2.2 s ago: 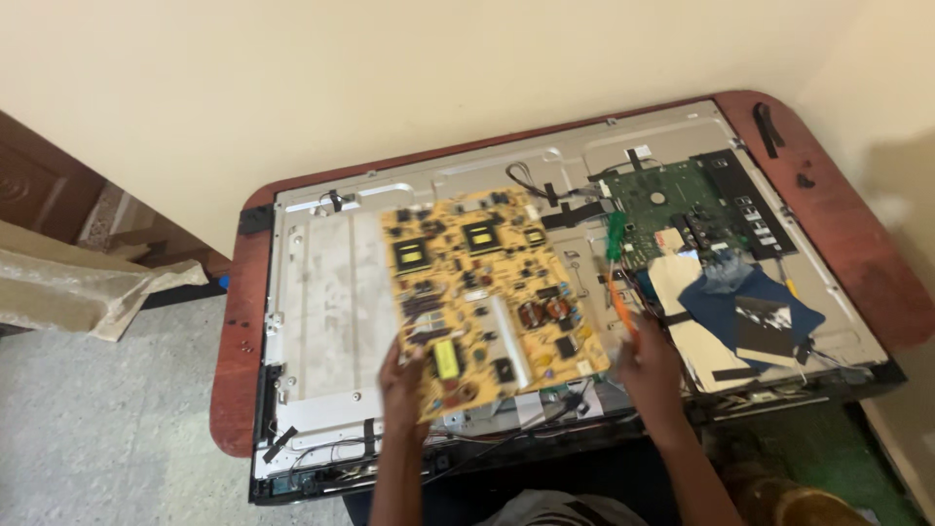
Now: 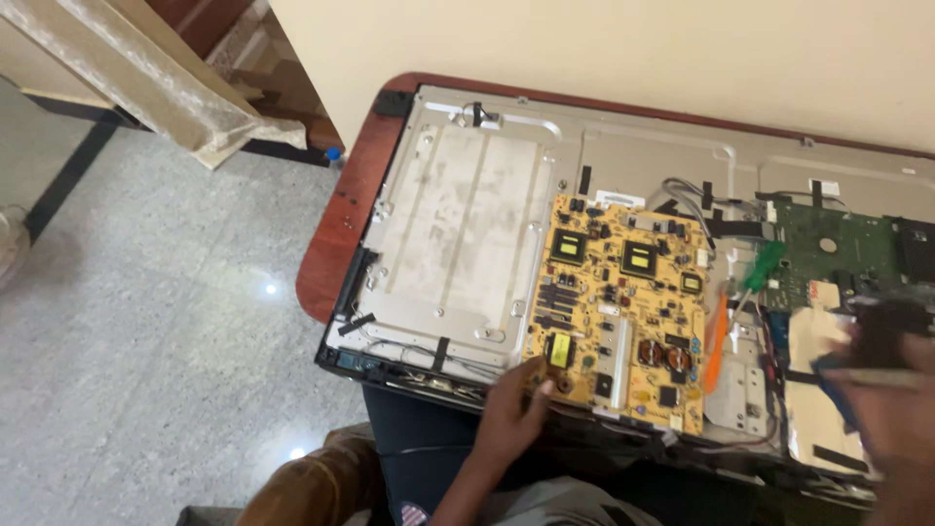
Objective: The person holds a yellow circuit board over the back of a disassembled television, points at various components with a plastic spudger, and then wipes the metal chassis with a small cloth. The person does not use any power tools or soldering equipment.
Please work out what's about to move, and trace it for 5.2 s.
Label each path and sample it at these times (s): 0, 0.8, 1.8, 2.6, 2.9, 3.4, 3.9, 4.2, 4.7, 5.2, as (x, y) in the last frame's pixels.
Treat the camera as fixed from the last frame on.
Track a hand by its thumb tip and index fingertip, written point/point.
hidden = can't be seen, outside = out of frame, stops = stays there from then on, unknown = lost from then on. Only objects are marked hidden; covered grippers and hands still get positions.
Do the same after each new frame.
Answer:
yellow circuit board: (619, 310) (636, 293) stops
small black cloth with white markings: (888, 339) (473, 302) (503, 375) (466, 289) (488, 289) (473, 285) stops
left hand: (546, 389)/(535, 358) (391, 305)/(356, 276) (467, 329)/(557, 366) (447, 275)/(480, 290) (394, 271)/(380, 246) (396, 270)/(376, 246) (379, 261)/(367, 268) (381, 264)/(370, 266) (272, 402)/(258, 397) unknown
right hand: (865, 386)/(879, 377) (473, 346)/(478, 299) (635, 290)/(670, 241) (492, 327)/(471, 289) (504, 313)/(481, 292) (498, 296)/(475, 289) (486, 303)/(471, 289) (486, 302)/(470, 289) (480, 301)/(473, 301) (482, 304)/(480, 302)

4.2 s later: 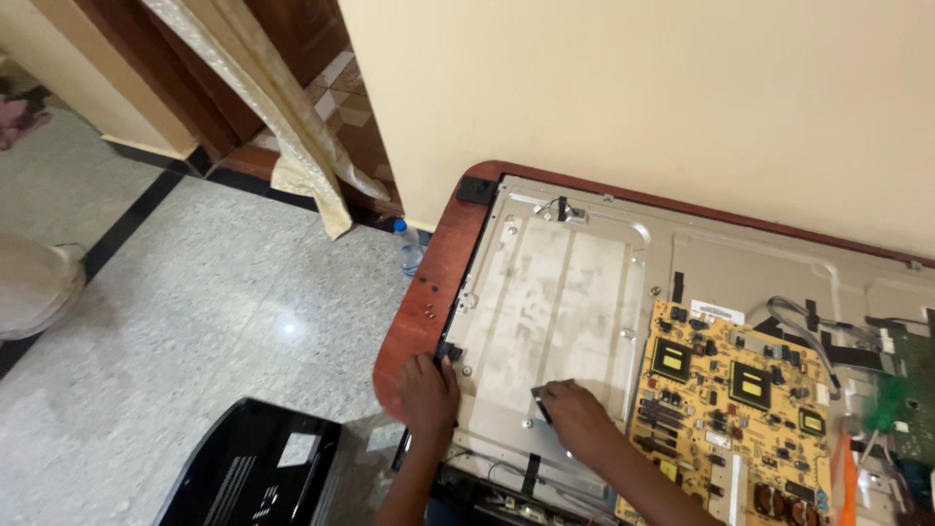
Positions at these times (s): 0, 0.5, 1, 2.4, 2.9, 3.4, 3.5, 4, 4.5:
small black cloth with white markings: (544, 402) (537, 398) (544, 397) (572, 325) (567, 295) (545, 264) (540, 294) (545, 285) (554, 297)
left hand: (449, 362)/(436, 362) (310, 508)/(294, 498) unknown
right hand: (560, 415)/(541, 397) (551, 412)/(543, 410) (553, 415)/(551, 412) (595, 331)/(564, 326) (576, 308)/(564, 301) (552, 275)/(544, 272) (557, 297)/(547, 295) (544, 290)/(539, 287) (551, 296)/(548, 292)

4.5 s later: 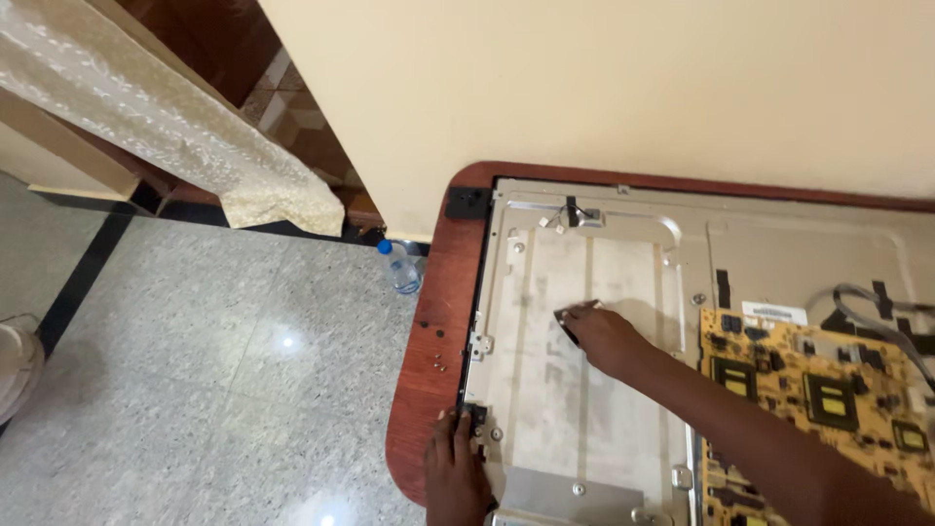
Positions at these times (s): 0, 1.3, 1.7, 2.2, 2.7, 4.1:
small black cloth with white markings: (574, 321) (626, 429) (613, 475) (601, 392) (641, 266) (629, 297)
right hand: (571, 320)/(567, 316) (636, 462)/(628, 449) (614, 469)/(606, 447) (605, 389)/(598, 379) (625, 320)/(621, 321) (645, 307)/(621, 284)

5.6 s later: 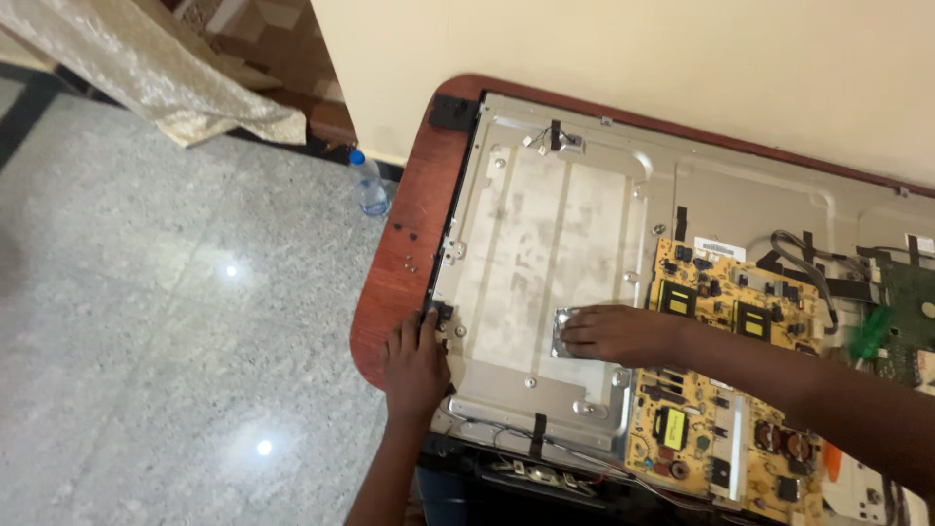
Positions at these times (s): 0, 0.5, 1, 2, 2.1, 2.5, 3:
small black cloth with white markings: (567, 333) (505, 332) (480, 327) (518, 293) (493, 286) (589, 318) (483, 267)
left hand: (437, 344)/(429, 309) (436, 344)/(427, 309) (438, 343)/(429, 308) (440, 344)/(432, 308) (440, 343)/(432, 308) (438, 317)/(429, 310) (427, 280)/(424, 293)
right hand: (602, 344)/(562, 344) (519, 349)/(499, 342) (517, 357)/(506, 352) (522, 309)/(513, 310) (504, 304)/(495, 305) (612, 328)/(575, 327) (505, 272)/(491, 276)

